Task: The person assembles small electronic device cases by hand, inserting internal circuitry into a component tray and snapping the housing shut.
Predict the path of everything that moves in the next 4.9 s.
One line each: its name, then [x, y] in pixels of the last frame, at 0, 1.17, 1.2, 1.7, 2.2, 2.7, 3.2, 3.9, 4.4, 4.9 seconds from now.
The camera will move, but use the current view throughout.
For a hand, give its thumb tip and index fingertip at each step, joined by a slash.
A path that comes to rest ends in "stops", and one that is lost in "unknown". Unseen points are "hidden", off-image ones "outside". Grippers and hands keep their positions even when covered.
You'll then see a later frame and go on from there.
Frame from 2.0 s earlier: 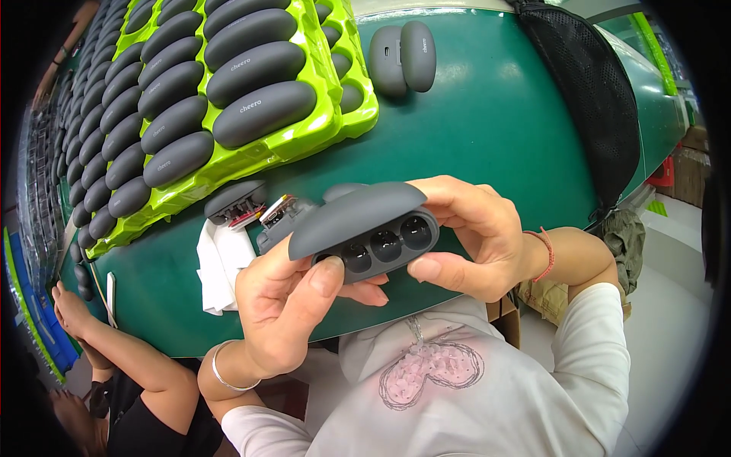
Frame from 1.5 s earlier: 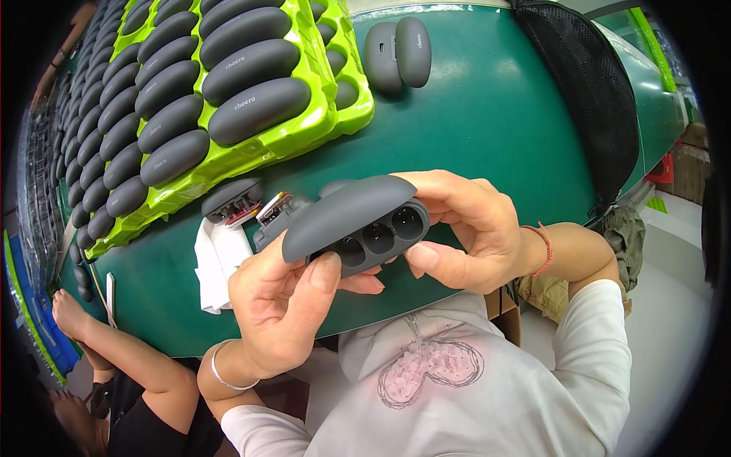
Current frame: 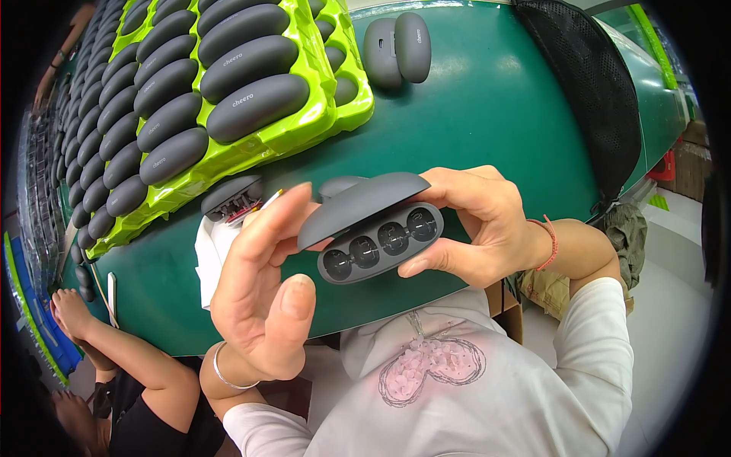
dark gray earbud charging case: [371, 228] [376, 243] [377, 245] [383, 239] outside outside outside [162, 17] [162, 17] hidden
dark gray outer case shell: hidden hidden hidden hidden hidden hidden hidden [171, 104] [296, 190] [385, 219]
gray lidded component tray with circuitry: [340, 187] [340, 187] [340, 187] [340, 187] [340, 187] [340, 187] [340, 187] [340, 187] [367, 196] [409, 107]
left hand: [303, 286]/[286, 190] [278, 262]/[300, 196] [264, 266]/[295, 195] [377, 273]/[333, 210] [332, 245]/[330, 225] [149, 15]/[146, 5] unknown
right hand: [399, 269]/[388, 203] [411, 288]/[397, 226] [411, 286]/[398, 225] [399, 274]/[379, 220] [143, 10]/outside outside outside [165, 23]/[160, 55] [372, 230]/[370, 174] [405, 167]/[395, 116]

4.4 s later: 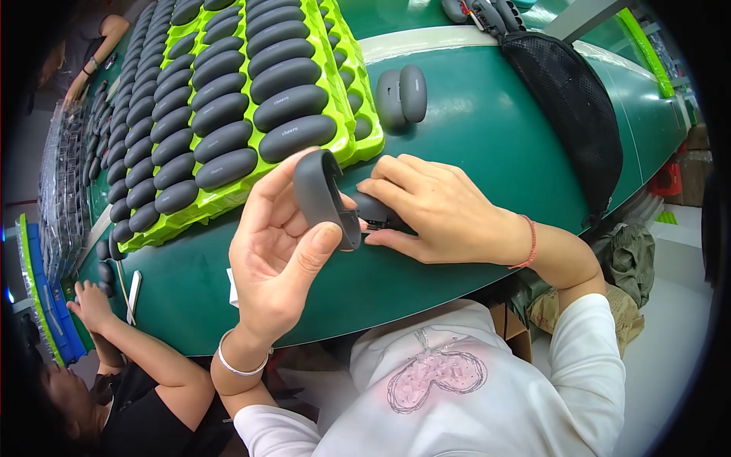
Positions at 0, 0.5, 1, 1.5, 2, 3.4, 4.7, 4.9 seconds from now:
dark gray outer case shell: [324, 197] [389, 228] hidden hidden hidden hidden hidden hidden
gray lidded component tray with circuitry: [376, 211] [405, 142] [365, 214] [381, 218] [374, 219] [377, 224] [381, 202] [380, 208]
left hand: [335, 227]/[309, 158] [382, 249]/[384, 205] [377, 250]/[360, 192] [381, 262]/[361, 208] [326, 237]/[335, 193] [342, 262]/[344, 198] [364, 247]/[343, 193] [377, 256]/[354, 192]
right hand: [380, 240]/[378, 194] [403, 185]/[396, 149] [399, 244]/[379, 221] [401, 237]/[385, 197] [405, 228]/[383, 196] [409, 232]/[388, 203] [401, 221]/[398, 198] [403, 215]/[410, 204]

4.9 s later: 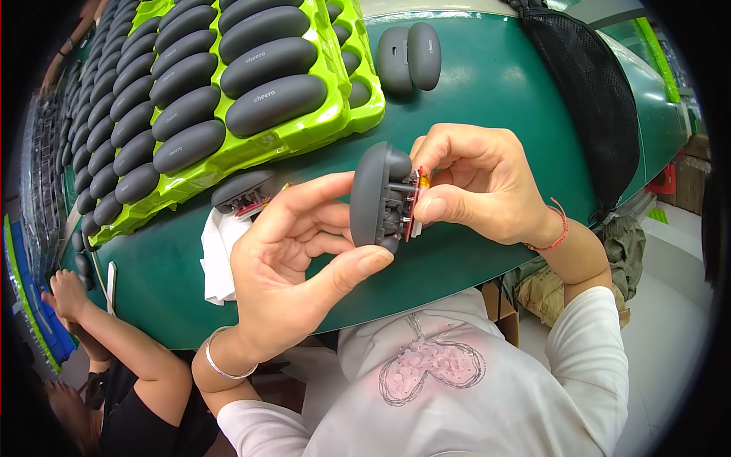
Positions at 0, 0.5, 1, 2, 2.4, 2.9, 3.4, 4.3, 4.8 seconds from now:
dark gray outer case shell: hidden hidden hidden hidden [428, 213] [428, 213] [414, 214] [396, 214] [402, 149]
gray lidded component tray with circuitry: [384, 197] [384, 215] [362, 206] [366, 196] [362, 197] [373, 208] [381, 215] [327, 184] [335, 190]
left hand: [378, 257]/[351, 173] [388, 274]/[370, 177] [373, 261]/[347, 178] [347, 236]/[356, 189] [356, 246]/[324, 156] [365, 250]/[349, 165] [373, 255]/[369, 174] [341, 227]/[288, 144] [339, 231]/[300, 150]
right hand: [416, 211]/[423, 194] [413, 220]/[422, 208] [411, 198]/[394, 209] [404, 220]/[383, 170] [395, 239]/[381, 176] [397, 262]/[386, 189] [398, 266]/[388, 182] [402, 239]/[388, 184] [433, 140]/[378, 114]

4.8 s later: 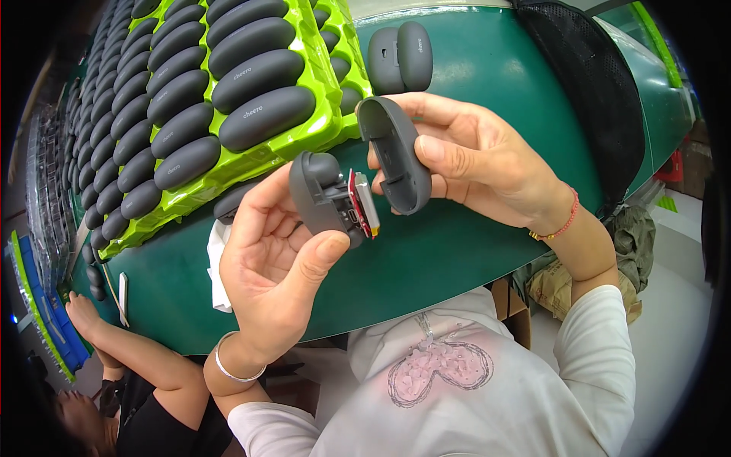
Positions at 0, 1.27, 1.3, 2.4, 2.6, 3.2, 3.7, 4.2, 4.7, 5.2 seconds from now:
dark gray outer case shell: [395, 154] [398, 205] [396, 208] [389, 218] [391, 221] [386, 218] [393, 231] [384, 227] [399, 254] [405, 266]
gray lidded component tray with circuitry: [330, 199] [341, 203] [341, 203] [347, 218] [348, 218] [353, 218] [358, 229] [368, 201] [388, 225] [393, 244]
left hand: [335, 241]/[294, 161] [357, 251]/[329, 179] [357, 252]/[330, 180] [371, 266]/[344, 197] [369, 265]/[347, 198] [372, 255]/[356, 192] [371, 260]/[332, 195] [392, 262]/[345, 167] [389, 262]/[363, 198] [402, 285]/[379, 213]
right hand: [424, 144]/[369, 120] [393, 257]/[367, 170] [391, 258]/[366, 172] [395, 256]/[363, 203] [394, 263]/[361, 193] [390, 257]/[365, 196] [405, 290]/[354, 208] [403, 261]/[373, 152] [402, 284]/[388, 193] [408, 298]/[398, 224]

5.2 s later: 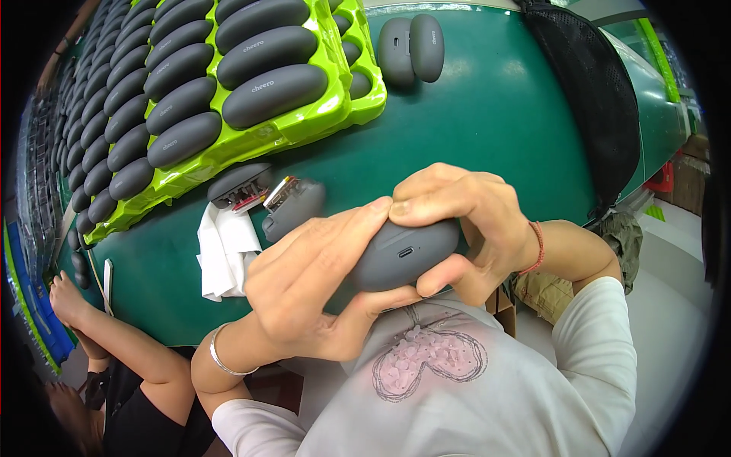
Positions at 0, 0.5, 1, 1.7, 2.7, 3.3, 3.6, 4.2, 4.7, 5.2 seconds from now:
dark gray outer case shell: [408, 256] [382, 232] [412, 194] [390, 222] [401, 215] [404, 237] [403, 243] [405, 251] [402, 202] outside
gray lidded component tray with circuitry: [396, 233] [387, 218] [377, 202] [377, 203] [384, 181] [390, 207] [390, 215] [390, 227] [396, 188] outside
left hand: [402, 276]/[385, 201] [384, 246]/[368, 216] [363, 253]/[353, 186] [354, 225]/[352, 183] [343, 208]/[364, 191] [354, 234]/[351, 177] [350, 256]/[340, 187] [356, 250]/[340, 199] [375, 238]/[357, 177] [367, 231]/[373, 197]
right hand: [410, 289]/[404, 214] [396, 249]/[379, 198] [423, 182]/[367, 162] [402, 199]/[373, 188] [398, 238]/[376, 175] [394, 240]/[372, 190] [397, 246]/[370, 194] [404, 276]/[392, 226] [406, 239]/[388, 192] outside

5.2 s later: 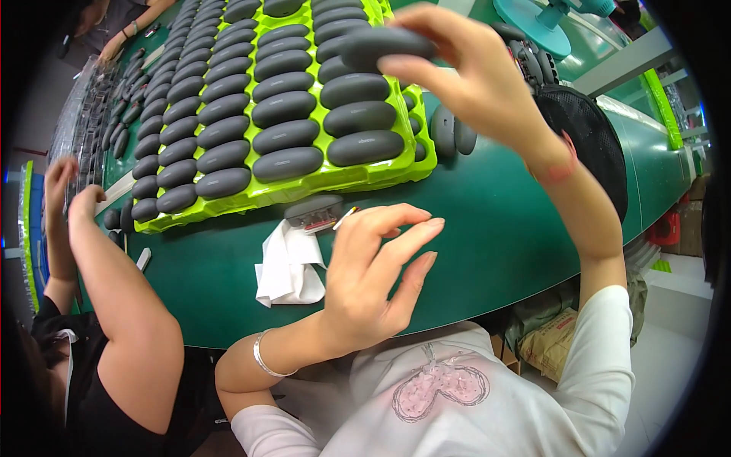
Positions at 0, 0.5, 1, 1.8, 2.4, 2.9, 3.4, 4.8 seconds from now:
gray lidded component tray with circuitry: [347, 218] [347, 218] [364, 230] [421, 228] [424, 225] [434, 236] [433, 256] [430, 239]
left hand: [422, 254]/[437, 225] [436, 269]/[450, 250] [361, 252]/[369, 223] [424, 249]/[425, 200] [403, 228]/[408, 203] [402, 241]/[409, 211] [410, 262]/[411, 223] [406, 242]/[408, 210]
right hand: [395, 62]/[391, 35] [286, 26]/[287, 25] [306, 17]/[308, 17] [435, 242]/[422, 220] [442, 245]/[425, 222] [446, 247]/[428, 220] [442, 277]/[418, 250] [440, 274]/[448, 253]

